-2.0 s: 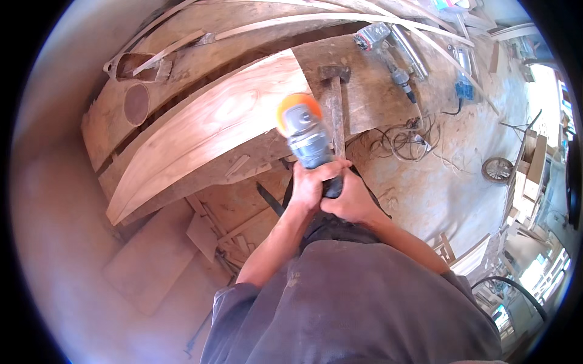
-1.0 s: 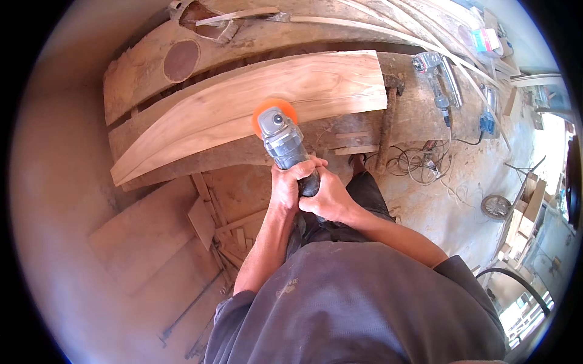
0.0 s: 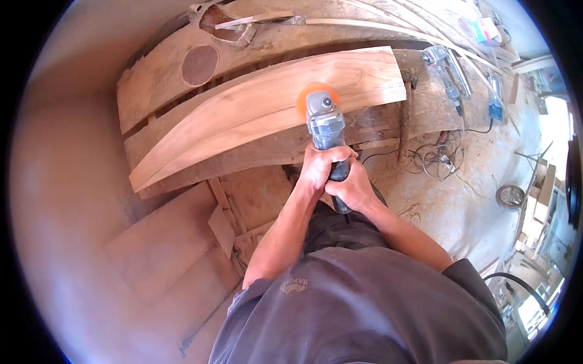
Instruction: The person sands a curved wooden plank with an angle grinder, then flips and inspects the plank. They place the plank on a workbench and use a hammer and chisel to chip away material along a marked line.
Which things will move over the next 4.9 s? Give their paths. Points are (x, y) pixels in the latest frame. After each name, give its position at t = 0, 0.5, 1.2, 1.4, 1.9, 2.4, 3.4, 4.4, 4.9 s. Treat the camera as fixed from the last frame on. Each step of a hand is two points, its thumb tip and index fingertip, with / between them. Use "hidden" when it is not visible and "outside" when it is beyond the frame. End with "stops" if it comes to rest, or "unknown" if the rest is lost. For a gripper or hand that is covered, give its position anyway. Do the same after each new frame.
angle grinder with orange sanding disc: (328, 134) (223, 168) (272, 149) (280, 145) (330, 135) (282, 147) (341, 128) (374, 122) (401, 118)
left hand: (344, 151)/(349, 151) (236, 179)/(241, 166) (287, 163)/(299, 160) (297, 160)/(308, 158) (343, 151)/(350, 150) (303, 157)/(309, 152) (360, 147)/(364, 144) (390, 143)/(391, 144) (413, 139)/(413, 143)
right hand: (325, 185)/(331, 168) (243, 208)/(253, 185) (283, 197)/(293, 174) (290, 193)/(300, 166) (327, 184)/(334, 166) (303, 192)/(308, 171) (344, 181)/(350, 162) (366, 172)/(372, 154) (389, 165)/(394, 153)

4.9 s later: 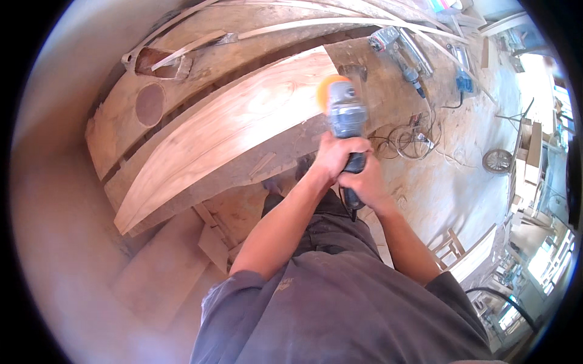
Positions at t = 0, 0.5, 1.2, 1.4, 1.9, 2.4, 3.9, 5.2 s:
angle grinder with orange sanding disc: (347, 123) (333, 127) (185, 194) (173, 209) (203, 190) (246, 166) (170, 206) (147, 227)
left hand: (362, 144)/(365, 147) (349, 147)/(349, 147) (195, 210)/(204, 206) (185, 221)/(195, 214) (215, 207)/(223, 203) (257, 185)/(262, 183) (178, 223)/(183, 219) (152, 237)/(156, 232)
right hand: (341, 176)/(347, 160) (327, 179)/(329, 166) (201, 234)/(209, 213) (193, 245)/(199, 227) (215, 234)/(225, 212) (248, 210)/(253, 196) (183, 243)/(186, 231) (166, 255)/(168, 238)

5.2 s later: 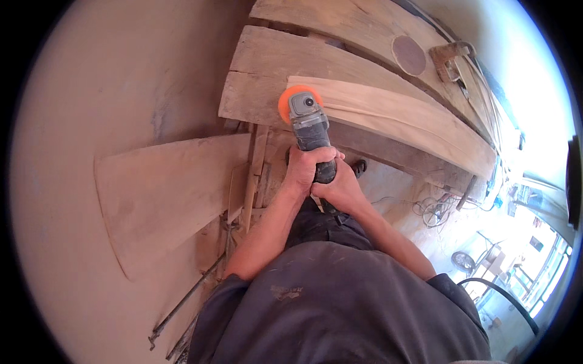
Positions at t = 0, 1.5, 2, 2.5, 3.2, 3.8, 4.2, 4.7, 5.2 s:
angle grinder with orange sanding disc: (312, 133) (389, 151) (413, 156) (421, 160) (454, 175) (466, 181) (446, 172) (391, 150) (322, 137)
left hand: (329, 154)/(334, 152) (401, 175)/(398, 167) (423, 181)/(421, 181) (432, 186)/(430, 187) (456, 194)/(453, 195) (468, 197)/(463, 197) (451, 192)/(448, 190) (398, 174)/(398, 175) (338, 162)/(342, 163)
right hand: (313, 187)/(323, 168) (383, 201)/(386, 178) (399, 206)/(405, 182) (409, 209)/(411, 191) (435, 209)/(436, 198) (449, 206)/(450, 199) (431, 208)/(432, 196) (373, 197)/(376, 182) (320, 195)/(330, 170)

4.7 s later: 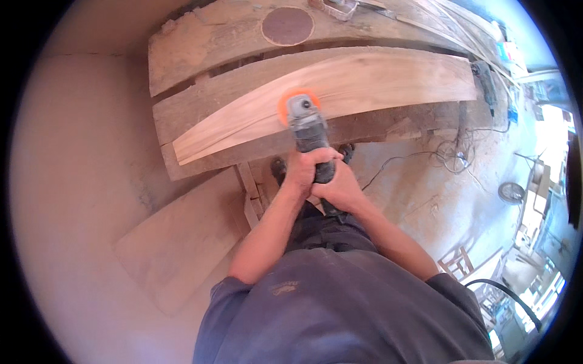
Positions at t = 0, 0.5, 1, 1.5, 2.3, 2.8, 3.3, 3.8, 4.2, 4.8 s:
angle grinder with orange sanding disc: (311, 134) (239, 159) (297, 141) (300, 138) (276, 151) (240, 166) (240, 169) (238, 168) (251, 161) (217, 169)
left hand: (326, 154)/(333, 153) (258, 173)/(269, 170) (315, 160)/(322, 157) (316, 159)/(325, 157) (297, 169)/(303, 165) (260, 178)/(274, 175) (258, 183)/(268, 177) (257, 185)/(267, 180) (263, 180)/(272, 175) (234, 180)/(241, 175)
right hand: (310, 188)/(318, 169) (255, 206)/(266, 179) (303, 193)/(315, 173) (304, 192)/(313, 174) (289, 201)/(299, 180) (261, 209)/(270, 182) (257, 213)/(267, 189) (254, 214)/(265, 190) (259, 212)/(269, 190) (237, 212)/(244, 192)

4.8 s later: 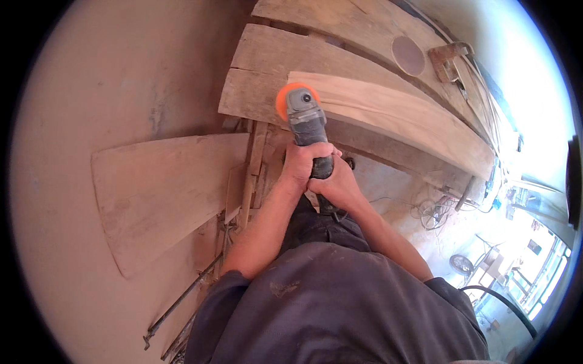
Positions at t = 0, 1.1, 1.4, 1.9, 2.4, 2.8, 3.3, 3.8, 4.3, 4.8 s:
angle grinder with orange sanding disc: (309, 128) (345, 138) (373, 143) (351, 139) (302, 132) (299, 128) (317, 130) (325, 130) (341, 133) (372, 138)
left hand: (329, 149)/(334, 148) (363, 161)/(365, 159) (384, 164)/(385, 164) (364, 163)/(368, 163) (322, 154)/(329, 155) (319, 152)/(325, 150) (331, 152)/(336, 153) (342, 153)/(345, 151) (358, 156)/(361, 154) (387, 160)/(388, 160)
right hand: (312, 182)/(320, 165) (341, 191)/(350, 173) (361, 191)/(366, 178) (343, 190)/(350, 176) (305, 186)/(318, 164) (304, 184)/(314, 165) (314, 185)/(322, 171) (323, 185)/(331, 169) (339, 186)/(347, 170) (365, 188)/(370, 171)

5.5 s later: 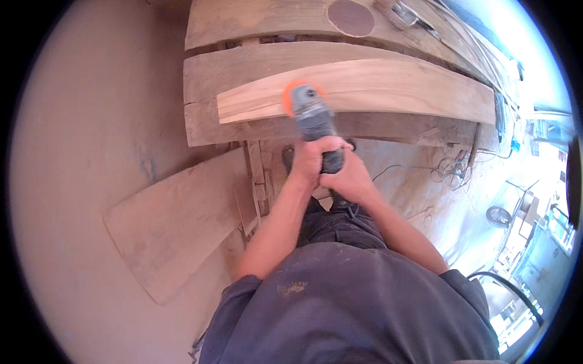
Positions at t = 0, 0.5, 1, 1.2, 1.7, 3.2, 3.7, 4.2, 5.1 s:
angle grinder with orange sanding disc: (316, 123) (276, 131) (273, 131) (276, 128) (258, 140) (253, 141) (287, 135) (360, 119) (332, 119)
left hand: (334, 142)/(343, 143) (301, 146)/(311, 144) (292, 149)/(303, 148) (298, 148)/(308, 147) (282, 155)/(295, 153) (274, 155)/(284, 153) (308, 151)/(315, 149) (376, 139)/(378, 138) (348, 139)/(348, 137)
right hand: (322, 178)/(331, 163) (295, 182)/(306, 160) (286, 184)/(296, 162) (288, 181)/(299, 159) (279, 190)/(290, 167) (274, 190)/(280, 165) (300, 188)/(309, 163) (357, 173)/(363, 156) (325, 175)/(332, 157)

